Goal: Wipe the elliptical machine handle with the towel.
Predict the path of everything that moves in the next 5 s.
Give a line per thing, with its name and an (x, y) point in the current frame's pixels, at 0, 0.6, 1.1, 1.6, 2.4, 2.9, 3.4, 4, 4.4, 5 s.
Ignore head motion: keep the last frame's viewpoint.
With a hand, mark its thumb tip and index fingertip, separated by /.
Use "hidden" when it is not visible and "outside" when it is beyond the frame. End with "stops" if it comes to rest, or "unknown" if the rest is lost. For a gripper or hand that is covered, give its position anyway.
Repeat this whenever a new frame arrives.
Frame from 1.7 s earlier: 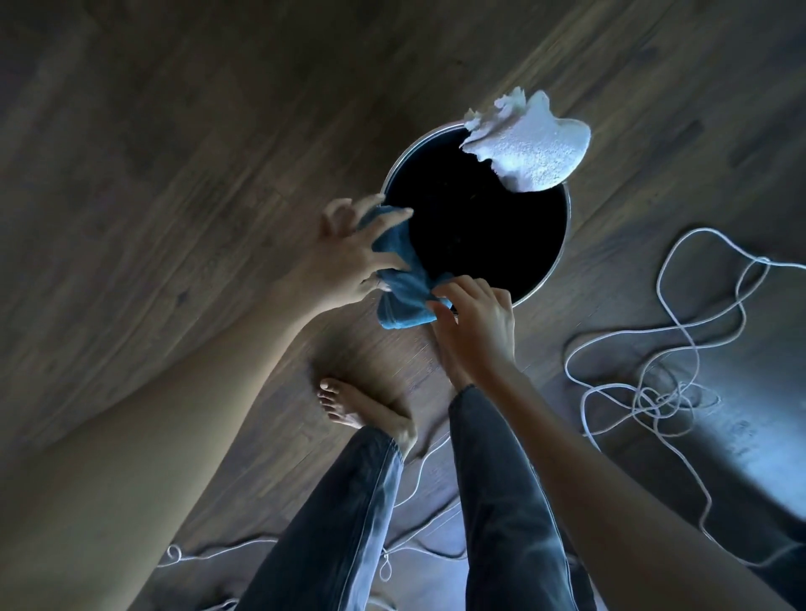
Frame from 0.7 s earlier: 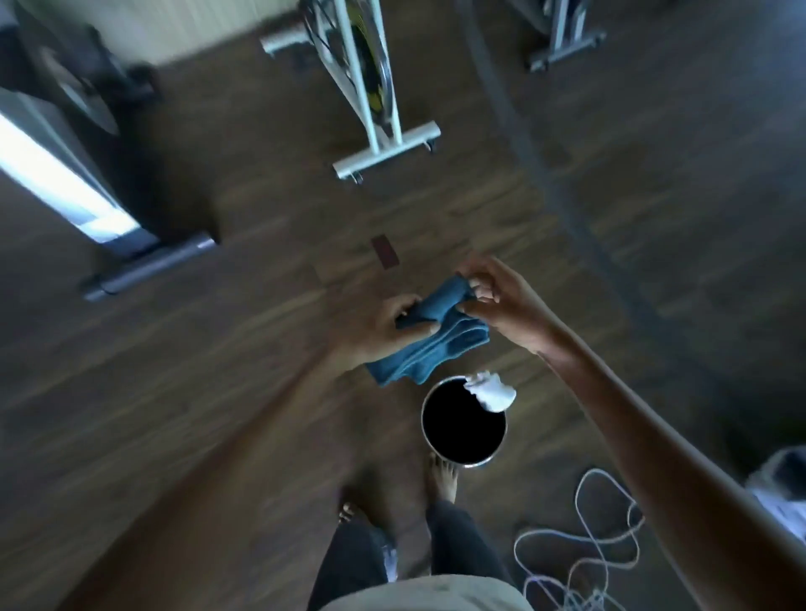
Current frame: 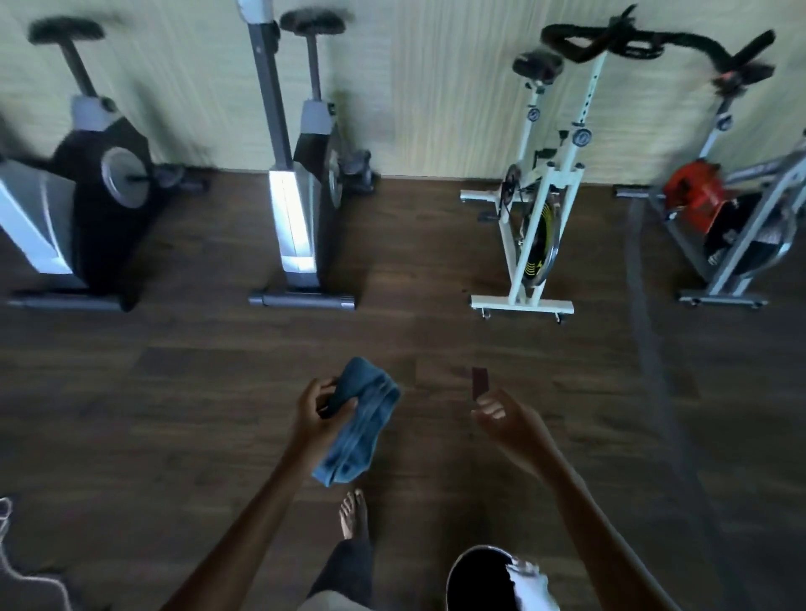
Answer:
blue towel: (359, 420) (335, 272) (393, 152) (421, 83) (384, 31) (383, 2) outside outside outside outside
left hand: (362, 401)/(345, 387) (330, 260)/(323, 247) (387, 145)/(381, 133) (416, 78)/(414, 66) (376, 30)/(372, 20) (379, 1)/outside outside outside outside outside
right hand: (471, 414)/(476, 410) (412, 262)/(427, 252) (447, 144)/(457, 146) (456, 71)/(462, 69) (392, 17)/(389, 18) outside outside outside stops

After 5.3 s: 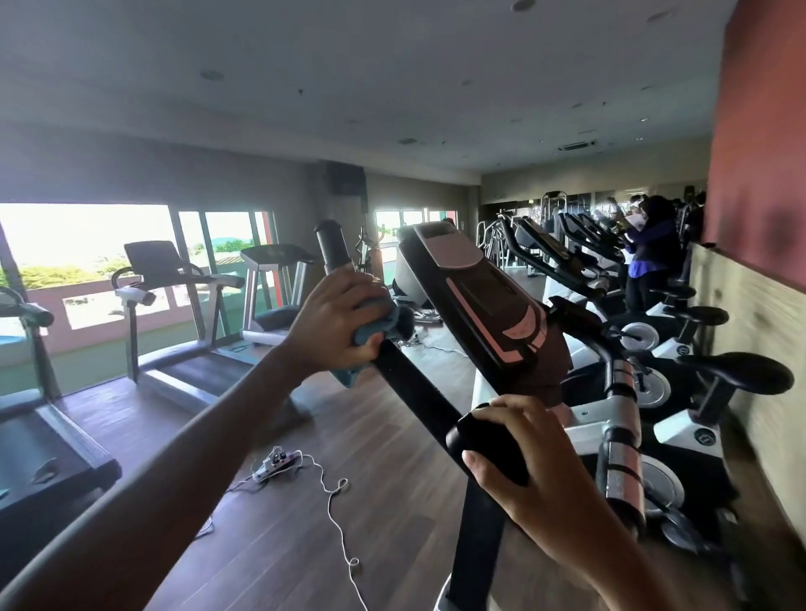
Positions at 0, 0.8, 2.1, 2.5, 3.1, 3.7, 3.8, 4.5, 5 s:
blue towel: (374, 328) (371, 331) (375, 333) (399, 360) (422, 394) (419, 392) (418, 388) (495, 431) (531, 467)
left hand: (377, 329)/(384, 313) (372, 330)/(379, 311) (377, 329)/(385, 311) (405, 358)/(408, 333) (433, 391)/(436, 361) (434, 385)/(442, 353) (435, 384)/(445, 357) (516, 394)/(520, 365) (558, 477)/(547, 447)
right hand: (469, 460)/(468, 416) (468, 456)/(469, 420) (471, 459)/(478, 415) (470, 458)/(483, 409) (471, 456)/(486, 406) (471, 456)/(486, 406) (473, 458)/(488, 408) (591, 460)/(572, 437) (616, 466)/(586, 482)

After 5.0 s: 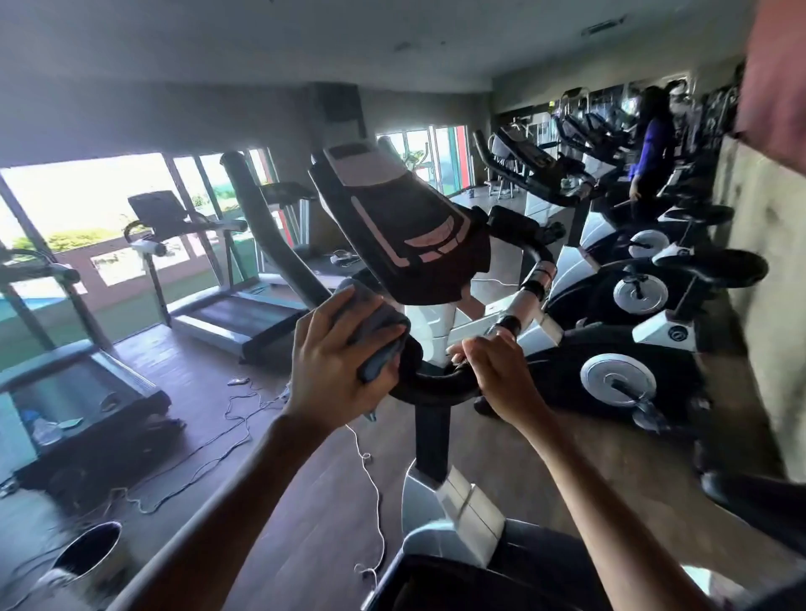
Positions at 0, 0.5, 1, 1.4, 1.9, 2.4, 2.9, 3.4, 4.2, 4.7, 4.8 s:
blue towel: (375, 338) (385, 344) (383, 337) (376, 331) (372, 328) (370, 332) (388, 351) (381, 345) (466, 370) (474, 377) (477, 383)
left hand: (391, 343)/(395, 324) (394, 352)/(404, 324) (396, 351)/(401, 330) (388, 351)/(395, 326) (381, 338)/(391, 313) (377, 336)/(389, 317) (402, 370)/(411, 344) (394, 353)/(402, 331) (483, 400)/(485, 370) (498, 422)/(491, 380) (494, 417)/(476, 364)
right hand: (471, 339)/(454, 355) (471, 343)/(453, 360) (468, 344)/(455, 363) (466, 337)/(450, 353) (470, 342)/(454, 358) (482, 340)/(460, 358) (479, 344)/(460, 361) (479, 340)/(455, 357) (520, 335)/(492, 339) stops

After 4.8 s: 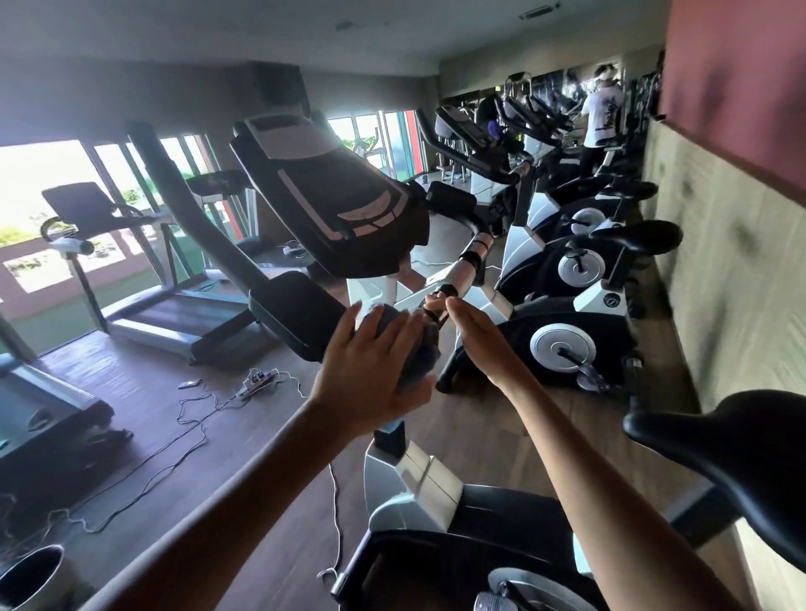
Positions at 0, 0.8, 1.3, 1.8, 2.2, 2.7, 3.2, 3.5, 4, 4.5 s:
blue towel: (409, 346) (367, 365) (418, 343) (410, 331) (424, 330) (427, 320) (414, 337) (421, 324) (377, 364) (393, 442)
left hand: (426, 376)/(409, 329) (303, 313)/(312, 294) (322, 328)/(318, 298) (325, 325)/(329, 299) (325, 326)/(331, 299) (325, 326)/(331, 300) (327, 326)/(330, 301) (326, 327)/(330, 302) (326, 328)/(331, 302) (284, 472)/(282, 447)
right hand: (447, 303)/(423, 310) (354, 348)/(376, 316) (407, 326)/(407, 295) (394, 303)/(390, 282) (414, 305)/(405, 283) (414, 296)/(404, 281) (396, 320)/(390, 301) (407, 300)/(403, 288) (369, 355)/(373, 329) (382, 429)/(386, 397)

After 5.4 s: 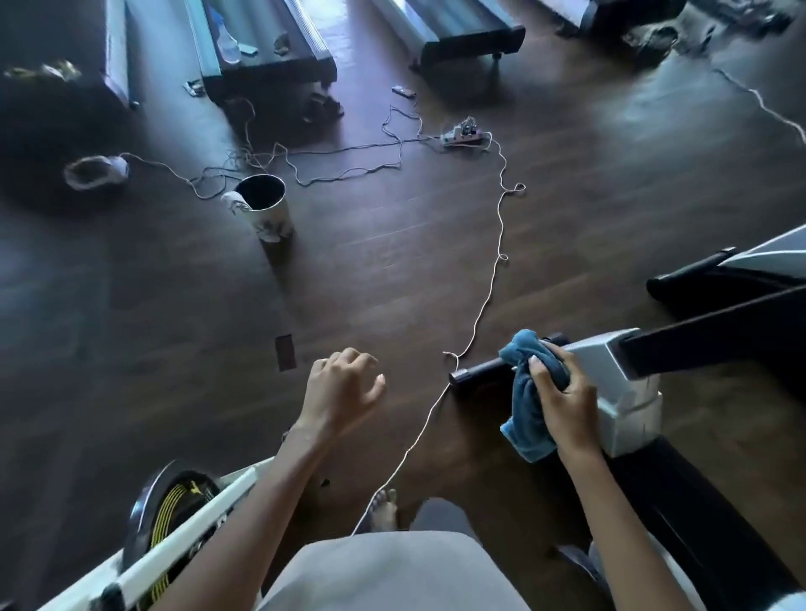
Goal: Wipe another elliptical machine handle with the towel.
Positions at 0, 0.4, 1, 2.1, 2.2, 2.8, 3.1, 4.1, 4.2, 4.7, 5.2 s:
blue towel: (530, 394) (492, 280) (501, 126) (749, 111) (786, 110) outside outside outside outside outside outside
left hand: (380, 376)/(372, 374) (370, 250)/(367, 257) (435, 111)/(433, 121) (721, 72)/(720, 80) (759, 77)/(763, 84) outside outside outside outside outside outside
right hand: (532, 360)/(531, 344) (495, 254)/(496, 244) (511, 104)/(517, 106) (772, 107)/(783, 101) outside outside outside outside outside outside outside

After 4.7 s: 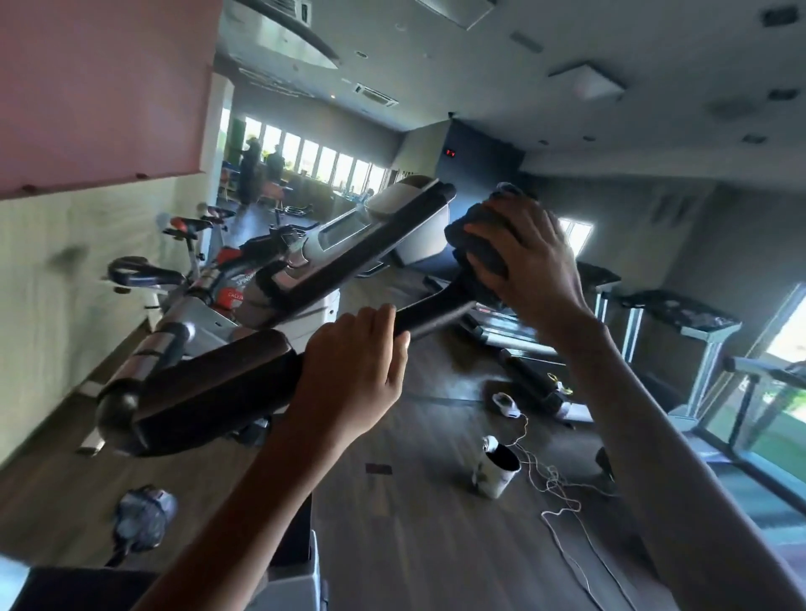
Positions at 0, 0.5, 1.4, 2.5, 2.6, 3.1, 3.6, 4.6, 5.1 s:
blue towel: (485, 246) (458, 268) (346, 355) (394, 326) (388, 321) (106, 419) (142, 407) (154, 400) (107, 402)
left hand: (401, 332)/(380, 330) (330, 355)/(296, 336) (286, 375)/(263, 356) (229, 371)/(263, 339) (162, 360)/(214, 337) (144, 379)/(166, 401) (138, 381)/(160, 400) (127, 377)/(161, 405) (136, 348)/(174, 346)
right hand: (475, 244)/(475, 219) (444, 272)/(443, 241) (334, 345)/(335, 316) (389, 303)/(389, 275) (387, 288)/(385, 261) (102, 409)/(124, 371) (144, 385)/(162, 353) (143, 375)/(192, 347) (119, 396)/(145, 362)

